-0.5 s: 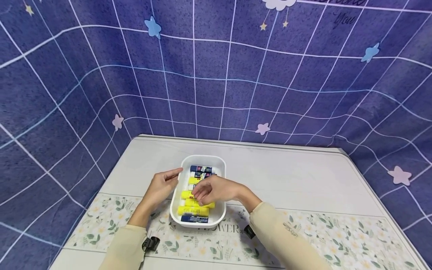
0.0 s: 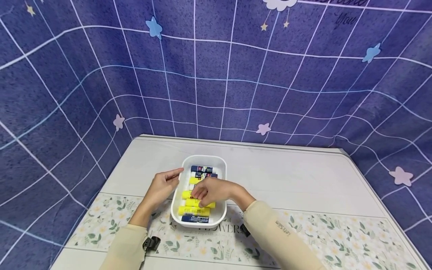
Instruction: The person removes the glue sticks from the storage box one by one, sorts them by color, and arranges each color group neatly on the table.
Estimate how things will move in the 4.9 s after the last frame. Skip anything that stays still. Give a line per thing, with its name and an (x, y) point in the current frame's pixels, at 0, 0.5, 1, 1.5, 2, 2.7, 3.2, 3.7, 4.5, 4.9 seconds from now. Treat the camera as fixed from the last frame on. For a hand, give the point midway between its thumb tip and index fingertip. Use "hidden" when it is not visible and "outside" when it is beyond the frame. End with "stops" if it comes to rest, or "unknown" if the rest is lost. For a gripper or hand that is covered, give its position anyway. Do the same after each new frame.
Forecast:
yellow glue stick: (200, 204) (200, 205) (199, 206) (200, 203) (206, 181) (233, 162) (242, 167) (239, 172) (231, 172) (231, 172)
right hand: (192, 202) (191, 202) (190, 204) (190, 200) (197, 174) (228, 156) (238, 162) (235, 167) (240, 166) (236, 159)

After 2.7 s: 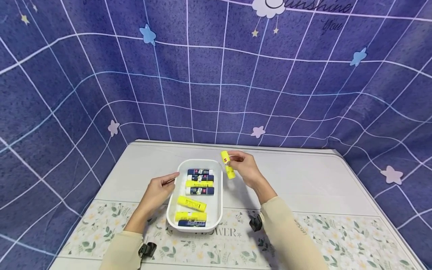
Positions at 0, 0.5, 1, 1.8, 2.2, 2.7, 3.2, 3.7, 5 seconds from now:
yellow glue stick: (228, 165) (237, 170) (234, 174) (226, 175) stops
right hand: (223, 159) (234, 164) (230, 169) (235, 169) (231, 162) (213, 163) (198, 178) (187, 195) (182, 216)

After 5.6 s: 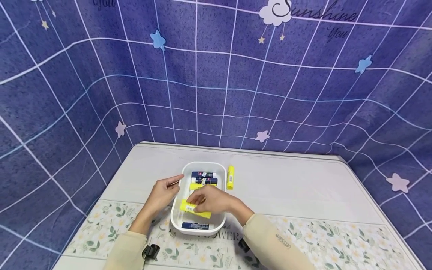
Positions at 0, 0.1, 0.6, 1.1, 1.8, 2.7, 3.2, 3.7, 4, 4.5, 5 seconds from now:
yellow glue stick: (196, 209) (199, 200) (221, 178) (233, 171) (249, 171) (246, 177) stops
right hand: (187, 207) (191, 197) (215, 173) (228, 167) (245, 166) (242, 173) (242, 173) (230, 160) (213, 163) (202, 186) (193, 205)

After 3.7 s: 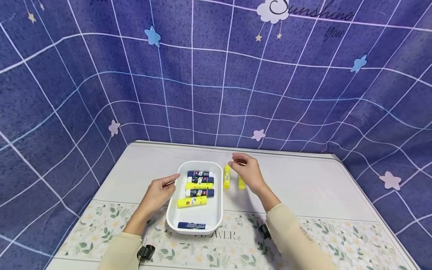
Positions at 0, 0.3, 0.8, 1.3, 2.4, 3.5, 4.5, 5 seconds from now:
dark blue glue stick: (192, 226) (192, 226) (192, 226) (192, 226) (193, 226) (203, 197) (231, 186) (233, 201)
right hand: (226, 159) (209, 162) (198, 186) (189, 205) (184, 226) (195, 191) (227, 180) (228, 195)

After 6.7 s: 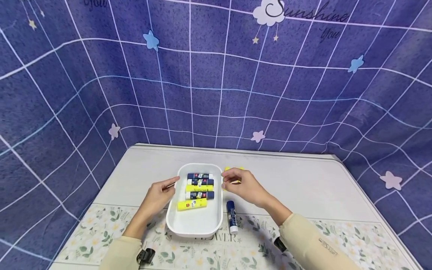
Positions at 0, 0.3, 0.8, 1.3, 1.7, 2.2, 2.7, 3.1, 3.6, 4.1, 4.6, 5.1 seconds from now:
yellow glue stick: (192, 204) (192, 204) (192, 204) (192, 204) (192, 204) (191, 207) (190, 205) (194, 197) (211, 172) (236, 166) (253, 166) (257, 176)
right hand: (217, 181) (208, 177) (196, 183) (188, 192) (188, 200) (187, 206) (186, 205) (190, 196) (207, 172) (231, 166) (249, 166) (252, 176)

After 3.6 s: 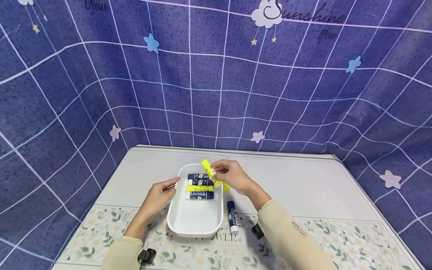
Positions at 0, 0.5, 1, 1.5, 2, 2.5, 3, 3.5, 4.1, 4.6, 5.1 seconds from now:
yellow glue stick: (211, 173) (236, 166) (253, 166) (257, 176) (254, 179) stops
right hand: (207, 173) (231, 166) (249, 166) (252, 176) (250, 179) (251, 179) (252, 169) (225, 166) (200, 178) (192, 185) (189, 193)

